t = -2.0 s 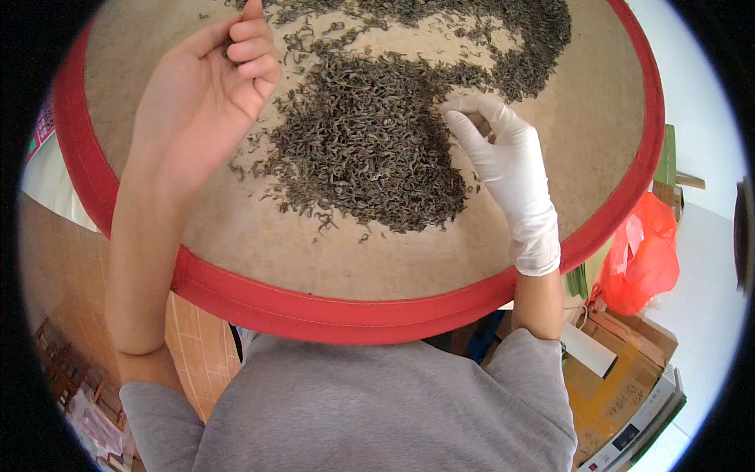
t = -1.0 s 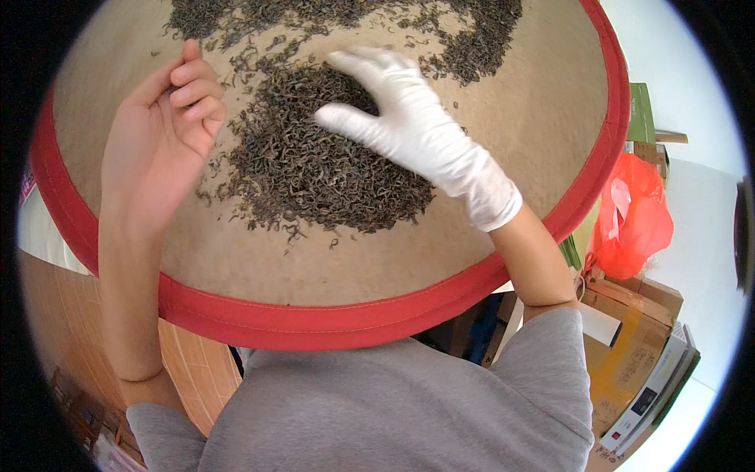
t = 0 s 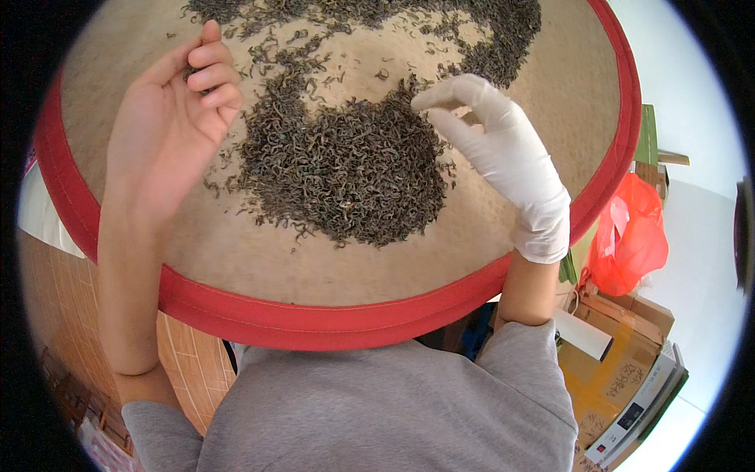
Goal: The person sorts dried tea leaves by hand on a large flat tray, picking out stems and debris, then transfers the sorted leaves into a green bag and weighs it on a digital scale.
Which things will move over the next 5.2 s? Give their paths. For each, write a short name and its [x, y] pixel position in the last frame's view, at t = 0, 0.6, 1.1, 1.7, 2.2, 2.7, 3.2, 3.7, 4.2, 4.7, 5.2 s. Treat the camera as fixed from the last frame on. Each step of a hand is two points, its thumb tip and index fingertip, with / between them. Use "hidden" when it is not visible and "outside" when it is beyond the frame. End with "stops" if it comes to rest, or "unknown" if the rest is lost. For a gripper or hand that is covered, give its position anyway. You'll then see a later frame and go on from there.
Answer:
bunch of tea stems and debris: [189, 76] [196, 78] [190, 74] [191, 76] [283, 126] [300, 141] hidden hidden hidden hidden hidden
left hand: [195, 45]/[219, 28] [193, 42]/[218, 25] [192, 43]/[217, 26] [191, 44]/[220, 25] [291, 86]/[318, 95] [305, 97]/[342, 111] [236, 62]/[258, 53] [222, 52]/[239, 45] stops
right hand: [424, 129]/[420, 101] [396, 138]/[389, 126] [425, 119]/[409, 106] [383, 121]/[384, 117] [391, 106]/[385, 105] [455, 108]/[451, 117] [439, 105]/[426, 112] [403, 170]/[379, 164] [457, 126]/[454, 116] [400, 137]/[403, 116] [423, 118]/[419, 105]

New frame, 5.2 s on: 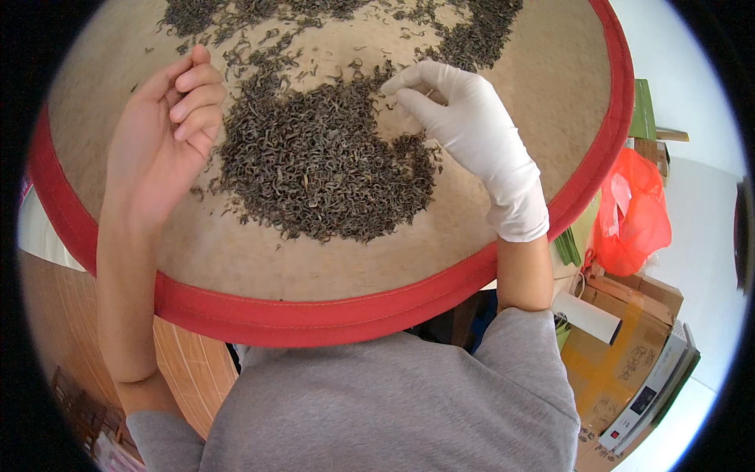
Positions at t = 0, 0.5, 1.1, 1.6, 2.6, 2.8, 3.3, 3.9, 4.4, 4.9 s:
small heap of dried tea leaves: [321, 159] [295, 162] [328, 141] [328, 139] [329, 148] [326, 147] [326, 147] [322, 159] [325, 158] [315, 159]
right hand: [398, 104]/[395, 91] [313, 208]/[269, 150] [422, 42]/[395, 37] [424, 82]/[414, 66] [388, 122]/[382, 61] [419, 109]/[415, 68] [376, 127]/[382, 107] [394, 104]/[350, 89] [391, 110]/[377, 103] [436, 141]/[451, 132]

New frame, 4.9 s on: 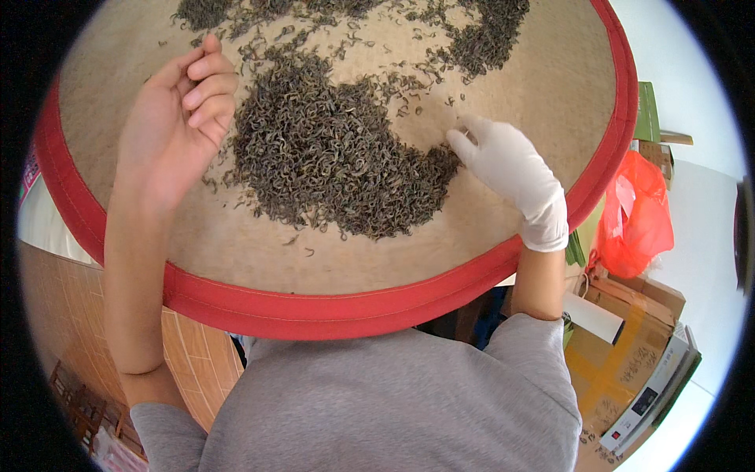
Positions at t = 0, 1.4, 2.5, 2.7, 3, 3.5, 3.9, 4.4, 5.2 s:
small heap of dried tea leaves: [333, 153] [313, 136] [322, 155] [319, 156] [328, 154] [328, 154] [348, 125] [345, 152] [337, 153]
left hand: [203, 49]/[217, 40] [156, 44]/[160, 31] [142, 46]/[145, 34] [140, 44]/[145, 32] [139, 44]/[141, 38] [142, 43]/[141, 37] [142, 41]/[145, 32] [142, 44]/[145, 34] [159, 40]/[165, 29]
right hand: [447, 140]/[461, 132] [392, 210]/[382, 203] [370, 85]/[357, 61] [421, 61]/[385, 50] [421, 78]/[391, 74] [419, 109]/[390, 114] [268, 215]/[227, 189] [417, 97]/[372, 72] [320, 186]/[316, 167]

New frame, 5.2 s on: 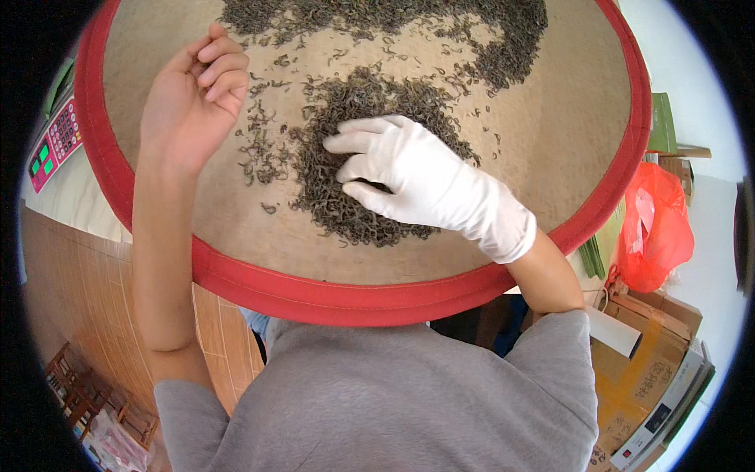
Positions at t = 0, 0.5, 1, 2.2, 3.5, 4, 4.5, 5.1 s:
left hand: [210, 39]/[217, 29] [245, 54]/[258, 43] outside unknown
right hand: [356, 183]/[352, 166] [544, 133]/[556, 171] [427, 255]/[449, 252] [432, 251]/[439, 245] [382, 250]/[394, 133] [379, 195]/[356, 136] [473, 68]/[447, 42] unknown

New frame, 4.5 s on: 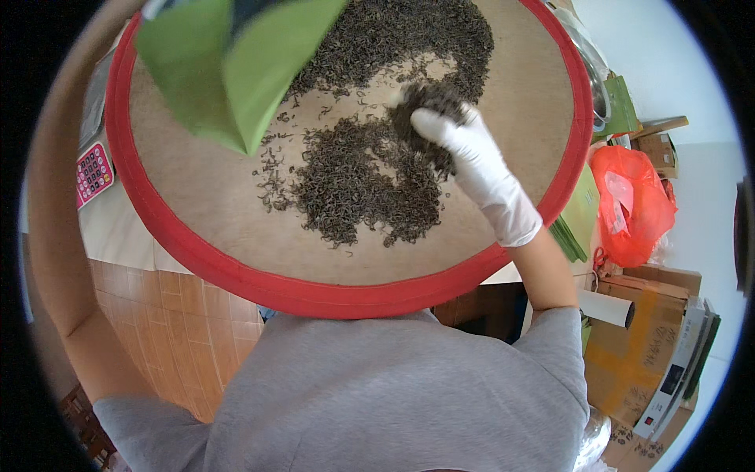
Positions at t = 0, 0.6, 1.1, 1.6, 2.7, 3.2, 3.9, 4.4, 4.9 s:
green tea pouch: hidden [316, 102] [270, 113] [252, 120] [232, 108] [233, 121] [238, 107] [251, 102] [276, 87]
small heap of dried tea leaves: [368, 179] [368, 179] [368, 179] [368, 179] [368, 179] [368, 179] [319, 186] [326, 190] [367, 191]
right hand: [411, 116]/[396, 96] outside [356, 168]/[351, 158] [347, 179]/[347, 174] [516, 55]/[508, 47] [517, 91]/[511, 72] [341, 232]/[321, 153] [311, 221]/[290, 186] [393, 104]/[381, 101]

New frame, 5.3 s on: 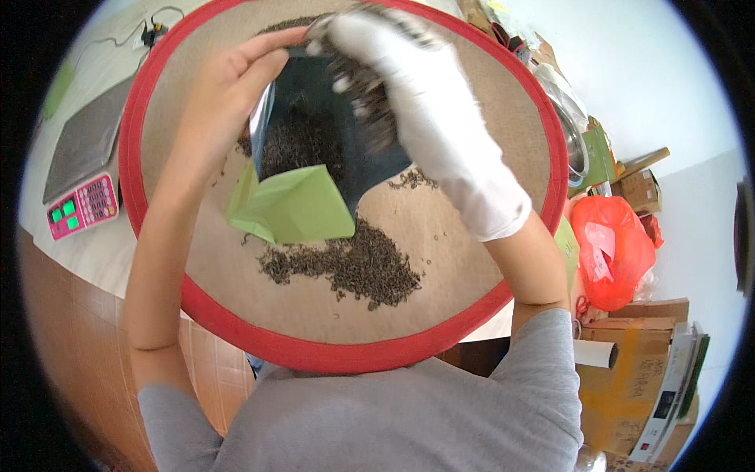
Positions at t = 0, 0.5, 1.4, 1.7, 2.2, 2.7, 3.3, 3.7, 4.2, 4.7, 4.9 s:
green tea pouch: [307, 153] [272, 143] [76, 108] [74, 110] [68, 117] [74, 115] stops
flat green tea pouch: hidden [567, 267] [567, 267] [567, 267] [567, 267] [567, 267] [567, 267] [552, 261] [623, 210] [322, 207] [186, 175]
left hand: [278, 57]/[304, 43] [221, 37]/[240, 15] unknown
right hand: [349, 30]/[327, 43] [453, 106]/[414, 91] [436, 173]/[418, 171] [411, 176]/[396, 174] [413, 186]/[398, 185] [388, 195]/[379, 164] [556, 169]/[584, 162] [524, 275]/[532, 275] [584, 315]/[604, 298] [482, 258]/[495, 235] [414, 289]/[395, 262]

